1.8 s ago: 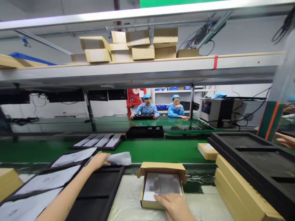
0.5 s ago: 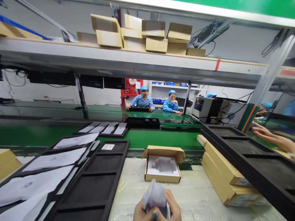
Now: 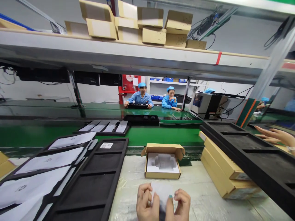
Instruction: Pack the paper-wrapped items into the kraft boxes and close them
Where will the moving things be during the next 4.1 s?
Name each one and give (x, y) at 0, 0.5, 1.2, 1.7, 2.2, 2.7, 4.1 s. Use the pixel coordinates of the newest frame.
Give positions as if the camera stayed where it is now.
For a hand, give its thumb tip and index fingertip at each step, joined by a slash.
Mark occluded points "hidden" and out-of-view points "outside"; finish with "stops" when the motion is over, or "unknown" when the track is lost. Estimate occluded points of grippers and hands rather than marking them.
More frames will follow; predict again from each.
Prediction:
kraft box with printed lid: (163, 163) (163, 163) (162, 161) (164, 163) (164, 164) (164, 169) (163, 152)
paper-wrapped item: (162, 196) (159, 198) (161, 163) (162, 164) (162, 164) hidden hidden
left hand: (153, 193)/(153, 207) (145, 174)/(142, 168) (159, 168)/(151, 156) (148, 148)/(145, 141) (148, 157)/(152, 147) (147, 182)/(149, 165) (149, 144)/(152, 142)
right hand: (173, 196)/(173, 198) (167, 202)/(165, 189) (159, 156)/(158, 158) (170, 155)/(171, 151) (180, 155)/(176, 152) (184, 184)/(177, 168) (179, 142)/(176, 142)

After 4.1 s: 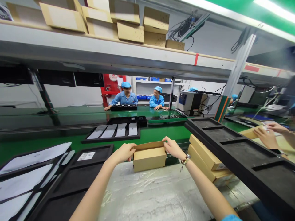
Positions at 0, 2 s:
kraft box with printed lid: (149, 157) (149, 179)
white barcode label sheet: (86, 156) (124, 153)
left hand: (135, 150)/(138, 147) (121, 159)/(124, 150)
right hand: (166, 143)/(163, 143) (159, 191)/(157, 179)

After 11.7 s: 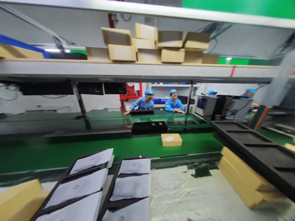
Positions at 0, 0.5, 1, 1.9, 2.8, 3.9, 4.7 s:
kraft box with printed lid: hidden outside outside outside (202, 212) (201, 208) (205, 201)
white box insert with recess: hidden hidden hidden outside (219, 211) (198, 210) (206, 203)

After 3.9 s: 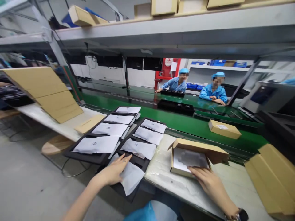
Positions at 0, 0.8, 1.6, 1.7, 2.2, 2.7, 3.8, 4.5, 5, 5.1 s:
kraft box with printed lid: (194, 160) (199, 154) (199, 154) (199, 154) (199, 154) (199, 154) (193, 153) (195, 154) (194, 165) (194, 164)
white box insert with recess: (190, 160) (200, 156) (200, 156) (200, 156) (200, 156) (200, 156) (200, 156) (200, 156) hidden hidden
paper-wrapped item: (129, 175) (137, 168) (188, 181) (188, 180) (192, 174) (195, 180) (189, 155) (195, 156) hidden hidden
left hand: (120, 177)/(133, 158) (131, 168)/(138, 160) (187, 176)/(187, 170) (189, 179)/(191, 170) (195, 176)/(192, 175) (190, 172)/(189, 181) (187, 158)/(174, 142) (180, 135)/(177, 130) (175, 170)/(178, 153) (173, 169)/(178, 153)
right hand: (197, 175)/(189, 169) (213, 209)/(207, 193) (206, 182)/(201, 181) (206, 182)/(199, 181) (204, 179)/(202, 176) (204, 186)/(204, 178) (189, 147)/(189, 148) (221, 150)/(224, 139) (217, 188)/(212, 168) (216, 188)/(211, 169)

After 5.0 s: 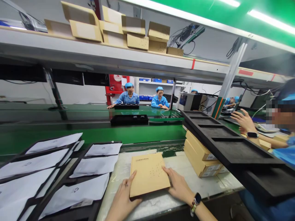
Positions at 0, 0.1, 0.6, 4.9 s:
kraft box with printed lid: (148, 175) (148, 173) (150, 167) (147, 142)
left hand: (134, 192)/(135, 170) (131, 192)/(134, 171) (133, 153)/(136, 153) unknown
right hand: (169, 184)/(163, 168) (169, 184)/(163, 169) (166, 149)/(166, 153) unknown

